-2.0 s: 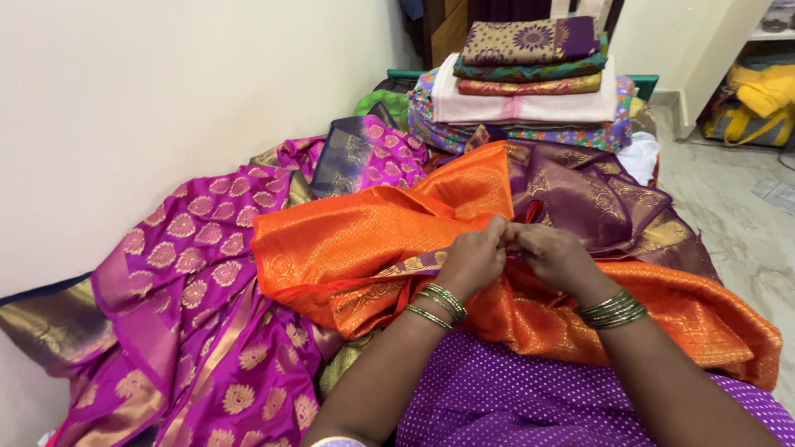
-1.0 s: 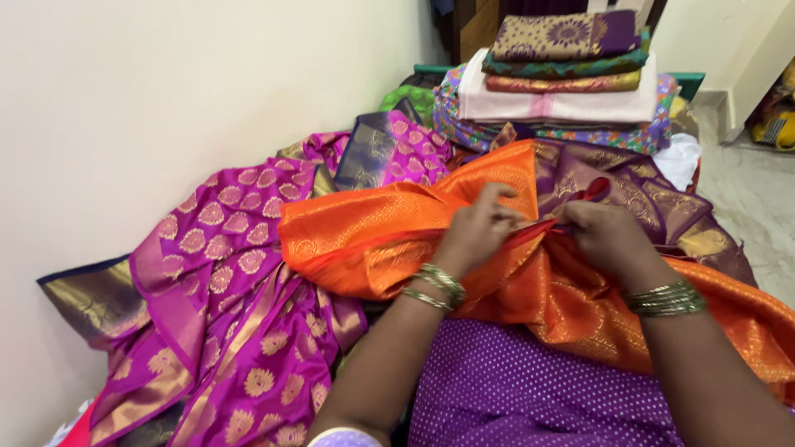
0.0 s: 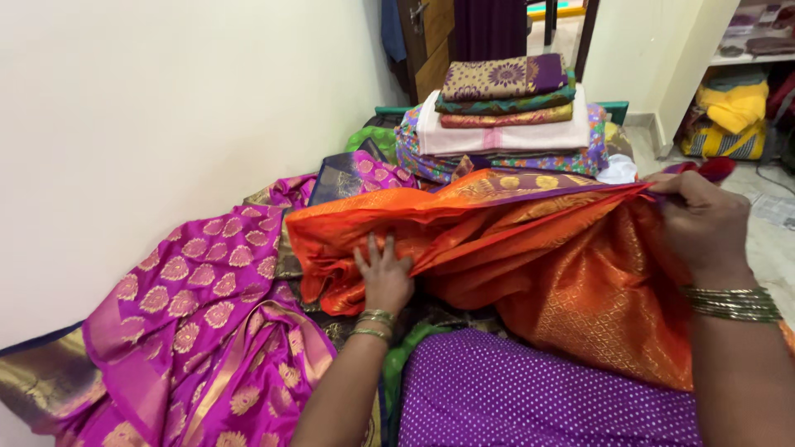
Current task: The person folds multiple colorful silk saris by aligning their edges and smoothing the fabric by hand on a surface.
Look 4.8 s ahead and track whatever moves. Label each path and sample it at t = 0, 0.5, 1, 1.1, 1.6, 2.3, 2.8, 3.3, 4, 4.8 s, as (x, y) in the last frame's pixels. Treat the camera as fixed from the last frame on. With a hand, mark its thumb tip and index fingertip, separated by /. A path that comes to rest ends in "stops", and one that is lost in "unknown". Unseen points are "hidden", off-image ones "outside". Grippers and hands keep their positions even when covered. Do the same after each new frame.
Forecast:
orange silk sari with purple and gold border: (528, 248) (530, 252) (532, 266) (536, 270) (540, 272) stops
left hand: (410, 273)/(412, 259) (397, 324)/(404, 321) (483, 308)/(481, 302) (507, 267)/(507, 264) (507, 245)/(511, 244) (519, 261)/(514, 253) (513, 261)/(500, 262) (499, 258)/(508, 257) (529, 300)/(517, 286) (519, 296)/(523, 298)
right hand: (655, 195)/(655, 196) (699, 197)/(701, 199) (694, 196)/(694, 194) stops

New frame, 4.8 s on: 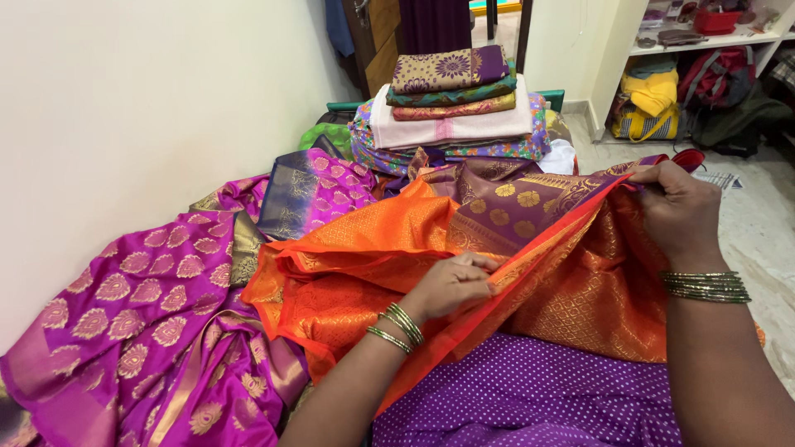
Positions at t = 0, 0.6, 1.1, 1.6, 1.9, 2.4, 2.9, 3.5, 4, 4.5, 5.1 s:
orange silk sari with purple and gold border: (509, 261) (509, 261) (509, 261) (508, 263) (508, 263) (508, 264) (507, 258) (505, 255) (505, 254) (508, 253) (530, 187)
left hand: (488, 290)/(491, 291) (484, 292)/(484, 286) (487, 284)/(477, 280) (462, 256)/(455, 254) (456, 249)/(446, 249) (459, 260)/(467, 257) (511, 311)/(493, 301) (481, 271)/(468, 271) (476, 268)/(462, 276) (463, 257)/(470, 251) (447, 100)/(460, 97)
right hand: (637, 182)/(636, 181) (635, 182)/(635, 180) (636, 181)/(636, 181) (629, 182)/(632, 182) (628, 183)/(630, 182) (632, 183)/(632, 182) (631, 181)/(633, 181) (636, 182)/(635, 180) (628, 185)/(630, 184) (624, 188)/(625, 185) (678, 74)/(669, 78)

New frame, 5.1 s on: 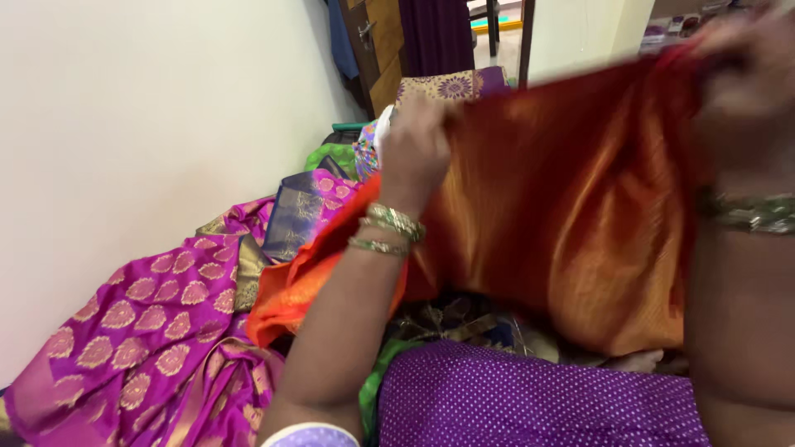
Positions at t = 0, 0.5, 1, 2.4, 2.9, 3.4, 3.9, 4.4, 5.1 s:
orange silk sari with purple and gold border: (522, 211) (496, 266) (492, 273) (476, 266) (470, 268) (467, 268) (473, 275) (476, 275) (477, 268)
left hand: (438, 128)/(450, 126) (440, 228)/(446, 225) (490, 221)/(492, 216) (503, 263)/(505, 258) (512, 267)/(503, 254) (507, 276)/(503, 252) (388, 275)/(391, 272) (399, 278)/(407, 281) (417, 295)/(421, 293)
right hand: (663, 104)/(655, 107) (570, 223)/(571, 222) (522, 237)/(510, 229) (513, 275)/(515, 265) (521, 279)/(520, 270) (525, 282)/(524, 273) (542, 284)/(539, 275) (550, 285)/(545, 275) (571, 264)/(571, 257)

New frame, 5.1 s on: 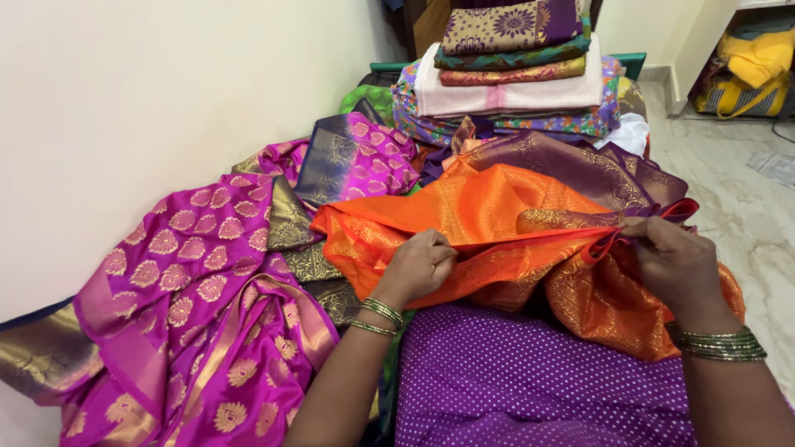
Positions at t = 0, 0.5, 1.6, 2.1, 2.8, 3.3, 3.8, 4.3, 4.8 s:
orange silk sari with purple and gold border: (515, 236) (510, 232) (531, 233) stops
left hand: (447, 259)/(452, 257) (464, 293)/(455, 297) (513, 263)/(515, 246) (488, 258)/(491, 254) (498, 282)/(481, 276) (497, 288)/(478, 290) (493, 274)/(493, 257) (510, 292)/(509, 298) (492, 236)/(488, 233)
right hand: (626, 238)/(627, 231) (639, 235)/(641, 232) (636, 237)/(640, 228) (638, 237)/(637, 227) (636, 232)/(639, 223) (637, 231)/(641, 223) (636, 233)/(643, 222) (648, 235)/(645, 226) (652, 236)/(650, 226)

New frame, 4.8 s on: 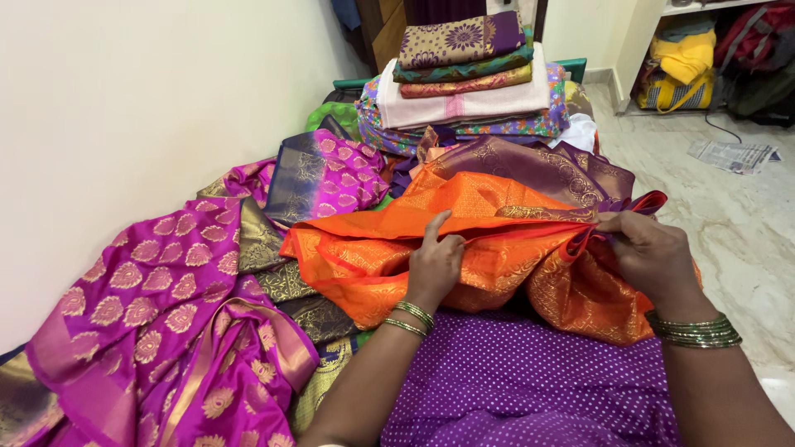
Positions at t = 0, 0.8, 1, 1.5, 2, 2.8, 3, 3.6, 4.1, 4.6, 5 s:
orange silk sari with purple and gold border: (499, 236) (496, 236) (497, 238) (497, 238) (493, 236) (481, 255) (479, 270) (488, 244) (491, 251) stops
left hand: (462, 245)/(458, 242) (457, 235)/(457, 231) (456, 236)/(456, 231) (455, 238)/(451, 237) (455, 239)/(447, 238) (534, 348)/(545, 342) (587, 381)/(586, 371) (482, 268)/(494, 268) (473, 218)/(479, 209) (520, 242)/(525, 235) (506, 259)/(515, 242)
right hand: (606, 233)/(603, 224) (606, 234)/(608, 224) (602, 235)/(608, 225) (608, 234)/(608, 224) (607, 232)/(605, 222) (589, 220)/(586, 211) (528, 262)/(526, 253) (619, 213)/(625, 207) (521, 295)/(518, 280) (530, 294)/(515, 281) (545, 277)/(537, 266)

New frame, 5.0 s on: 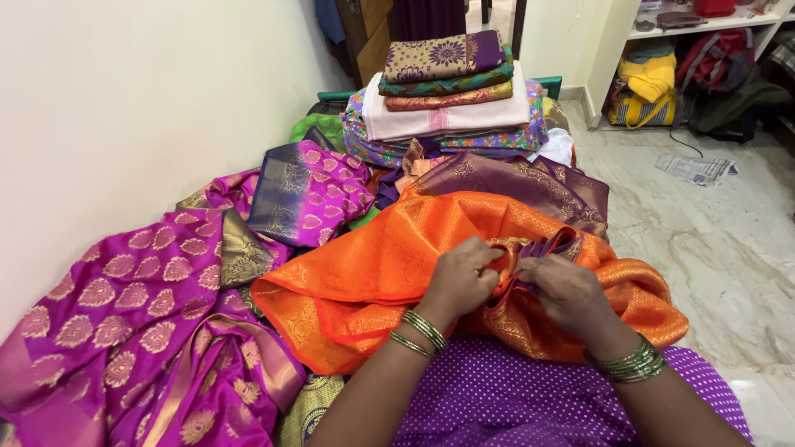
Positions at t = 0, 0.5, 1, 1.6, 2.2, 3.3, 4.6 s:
orange silk sari with purple and gold border: (478, 257) (475, 253) (473, 260) (456, 260) (462, 262) (470, 264) (462, 262)
left hand: (490, 268)/(499, 251) (502, 276)/(509, 261) (500, 290)/(503, 279) (466, 276)/(467, 267) (425, 288)/(416, 276) (437, 276)/(440, 276) (429, 287)/(429, 285)
right hand: (528, 285)/(521, 274) (530, 275)/(524, 270) (525, 293)/(520, 285) (560, 262)/(554, 261) (572, 261)/(566, 262) (567, 266)/(561, 260) (574, 262)/(569, 262)

